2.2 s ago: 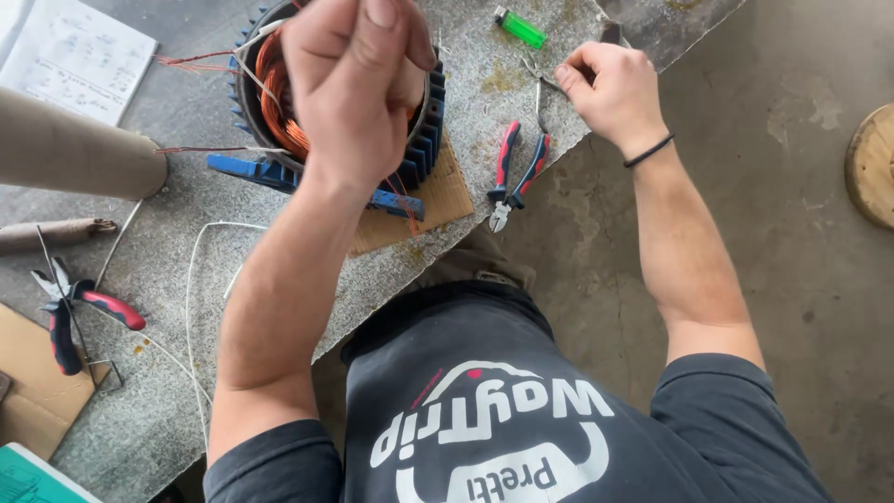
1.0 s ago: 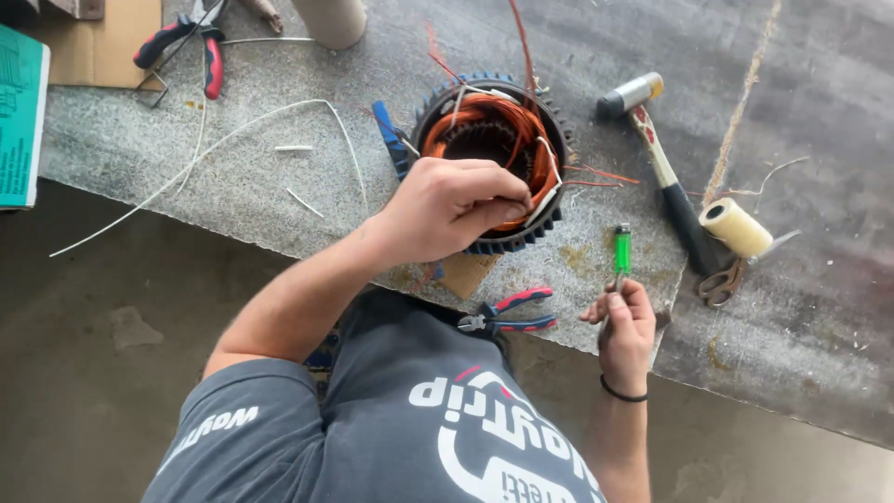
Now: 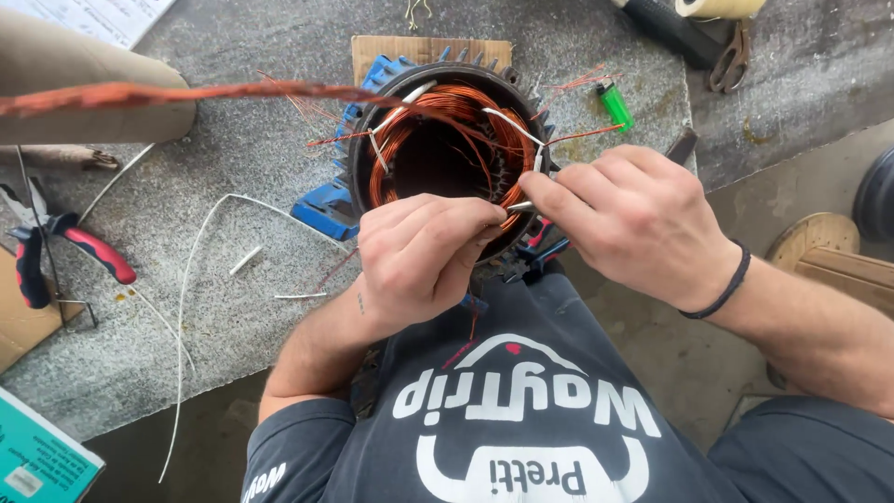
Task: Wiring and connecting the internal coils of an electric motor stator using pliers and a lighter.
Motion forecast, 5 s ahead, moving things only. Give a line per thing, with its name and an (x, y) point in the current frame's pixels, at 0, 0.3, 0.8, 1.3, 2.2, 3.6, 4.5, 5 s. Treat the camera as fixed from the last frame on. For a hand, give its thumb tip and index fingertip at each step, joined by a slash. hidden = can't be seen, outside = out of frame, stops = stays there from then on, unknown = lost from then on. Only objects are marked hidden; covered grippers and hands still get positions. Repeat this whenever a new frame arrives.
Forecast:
small silver metal nippers: (525, 208) (524, 215) (528, 217) (493, 239) (618, 212) (514, 246) (583, 211) (500, 244)
thin copper coil lead wire: (503, 212) (509, 215) (504, 227) (502, 246) (493, 245) (514, 261) (523, 255) (522, 259)
left hand: (495, 223)/(490, 212) (493, 225)/(494, 213) (442, 293)/(449, 286) (496, 271)/(509, 262) (496, 260)/(497, 255) (499, 266)/(509, 256) (507, 279)/(512, 263) (543, 283)/(538, 272)
right hand: (560, 205)/(531, 180) (550, 207)/(548, 184) (542, 210)/(583, 196) (521, 229)/(555, 224) (603, 244)/(688, 224) (507, 282)/(564, 244) (590, 240)/(646, 205) (529, 230)/(559, 238)

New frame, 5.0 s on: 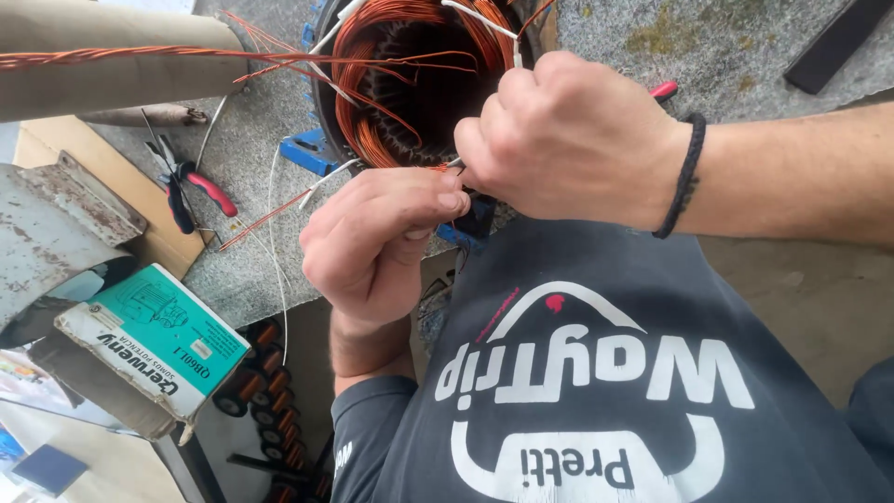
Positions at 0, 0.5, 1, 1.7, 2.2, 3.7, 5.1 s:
small silver metal nippers: (458, 166) (439, 203) (493, 141) hidden hidden hidden (513, 158)
thin copper coil lead wire: (460, 182) (472, 173) (484, 165) (496, 158) (504, 167) (475, 154) (533, 154)
left hand: (451, 209)/(448, 195) (462, 197)/(469, 186) (451, 173)/(455, 157) (467, 177)/(479, 153) (458, 201)/(453, 186) (465, 192)/(459, 154) (467, 190)/(468, 174)
right hand: (496, 142)/(531, 146) (466, 183)/(531, 166) (482, 196)/(557, 147) (600, 182)/(714, 155) (481, 175)/(532, 170) (640, 198)/(740, 189) (521, 178)/(562, 169)

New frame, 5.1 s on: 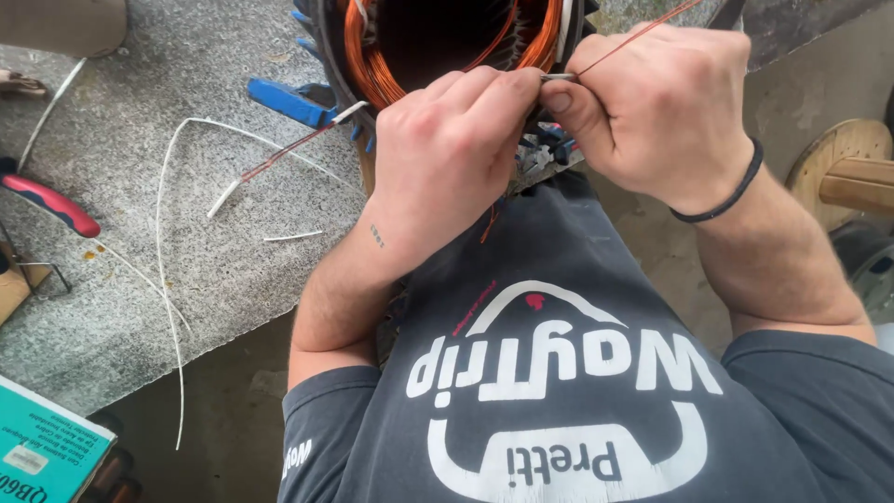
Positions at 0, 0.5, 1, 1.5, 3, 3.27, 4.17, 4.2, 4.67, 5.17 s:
small silver metal nippers: (560, 77) (577, 65) (594, 53) (645, 77) hidden (726, 66) (744, 77) (667, 92) (614, 37) (629, 61)
thin copper coil lead wire: (594, 64) (603, 81) (613, 54) (599, 76) (609, 87) (607, 92) (610, 92) (608, 98) (623, 47) (597, 49)
left hand: (519, 105)/(534, 79) (515, 108)/(533, 92) (524, 96)/(530, 77) (524, 105)/(527, 90) (523, 112)/(527, 101) (528, 115)/(527, 102) (532, 123)/(539, 104) (533, 124)/(542, 105) (534, 122)/(539, 106) (552, 135)/(544, 65)
right hand: (578, 91)/(600, 92) (689, 66)/(743, 23) (586, 59)/(649, 65) (579, 107)/(660, 77) (660, 98)/(709, 81) (629, 122)/(710, 83) (647, 131)/(689, 105) (615, 141)/(673, 106) (597, 50)/(666, 59) outside

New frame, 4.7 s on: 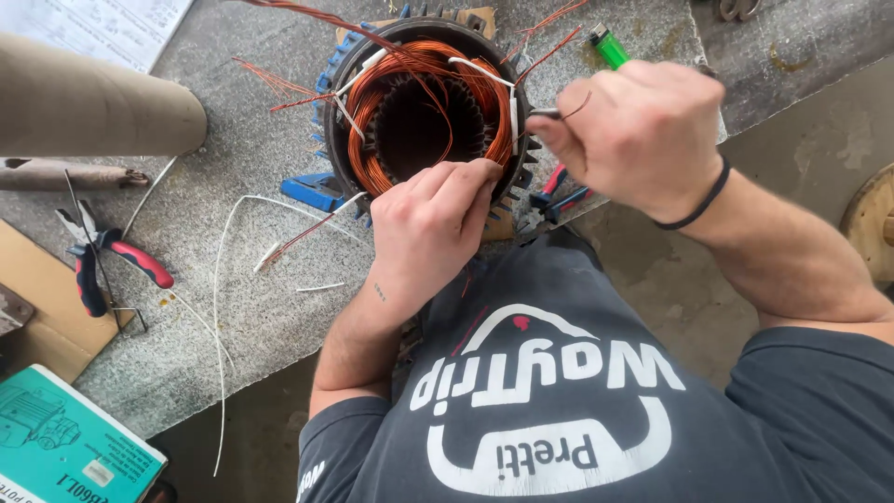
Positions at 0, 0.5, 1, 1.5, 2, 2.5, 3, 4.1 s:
small silver metal nippers: (545, 115) (564, 132) (582, 149) (538, 165) (526, 190) (489, 213) (497, 217) (581, 100)
thin copper coil lead wire: (552, 122) (528, 126) (520, 164) (534, 158) (517, 180) (495, 192) (504, 190) hidden
left hand: (490, 181)/(491, 169) (504, 191)/(488, 140) (516, 176)/(506, 168) (525, 179)/(512, 170) (525, 194)/(517, 184) (482, 208)/(489, 192) (476, 210)/(487, 198) (437, 159)/(397, 118)
right hand: (532, 125)/(590, 128) (838, 93)/(833, 103) (543, 166)/(591, 158) (526, 175)/(555, 160) (512, 193)/(572, 177) (476, 212)/(545, 200) (490, 216)/(565, 194) (567, 113)/(582, 101)

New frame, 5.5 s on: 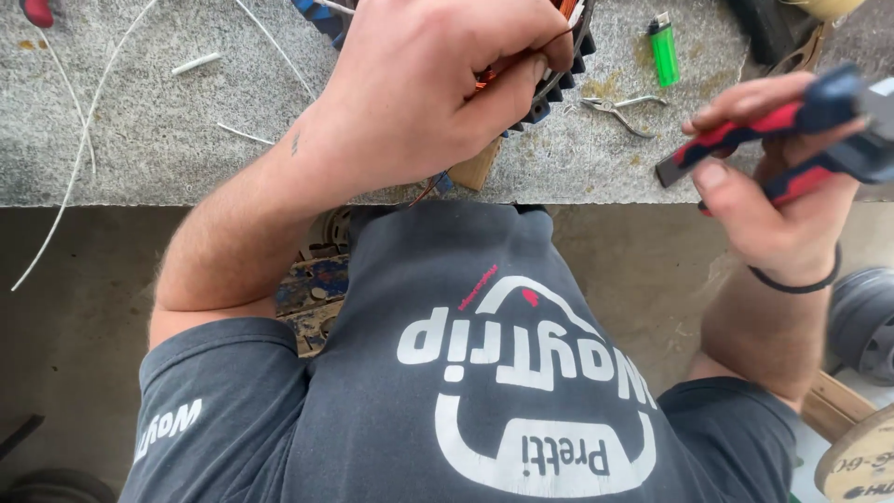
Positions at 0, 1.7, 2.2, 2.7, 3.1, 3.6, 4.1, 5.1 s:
red and blue diagonal cutters: (810, 137) hidden hidden (631, 45) (614, 69) (624, 71) (743, 63) (590, 139)
thin copper coil lead wire: hidden (533, 31) (536, 31) (538, 40) (548, 56) (547, 59) (587, 87) (537, 34)
left hand: (519, 70)/(542, 66) (502, 67)/(524, 50) (505, 68)/(530, 47) (507, 79)/(541, 54) (518, 95)/(527, 84) (522, 101)/(535, 84) (542, 93)/(564, 79) (545, 38)/outside

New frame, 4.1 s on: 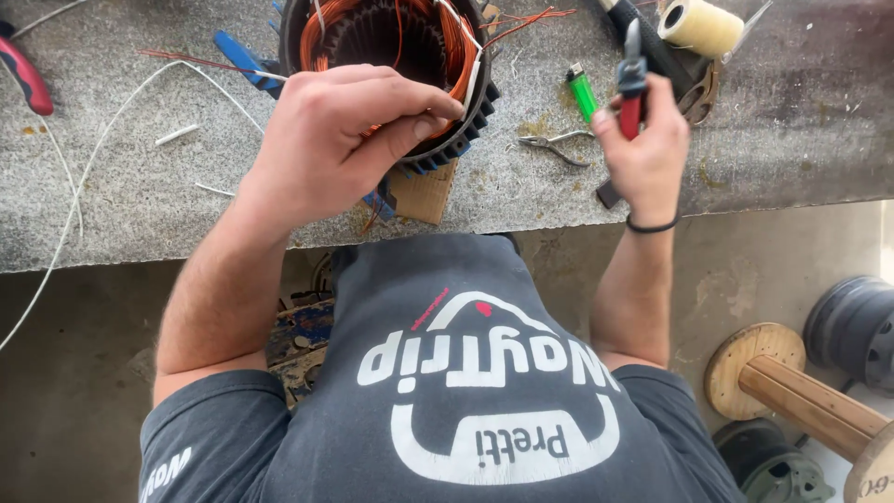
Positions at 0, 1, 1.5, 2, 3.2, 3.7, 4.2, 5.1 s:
red and blue diagonal cutters: (631, 84) (524, 161) (515, 162) (653, 179) stops
short thin white insulating sleeve: (215, 190) (215, 190) (215, 190) (215, 190) (342, 165) (510, 258) (679, 223) (790, 219)
thin copper coil lead wire: (462, 110) (427, 78) (412, 64) (459, 92) hidden hidden hidden (737, 190)
left hand: (430, 119)/(443, 107) (422, 78)/(422, 40) (416, 91)/(418, 68) (436, 112)/(441, 90) (322, 163)/(314, 162) (499, 260)/(509, 240) (686, 212)/(773, 134) (698, 184)/(728, 181)
right hand: (605, 113)/(627, 85) (525, 178)/(533, 138) (530, 174)/(530, 152) (523, 104)/(534, 64) (500, 204)/(500, 193) (508, 245)/(520, 235) (705, 210)/(714, 199) (815, 202)/(815, 179)

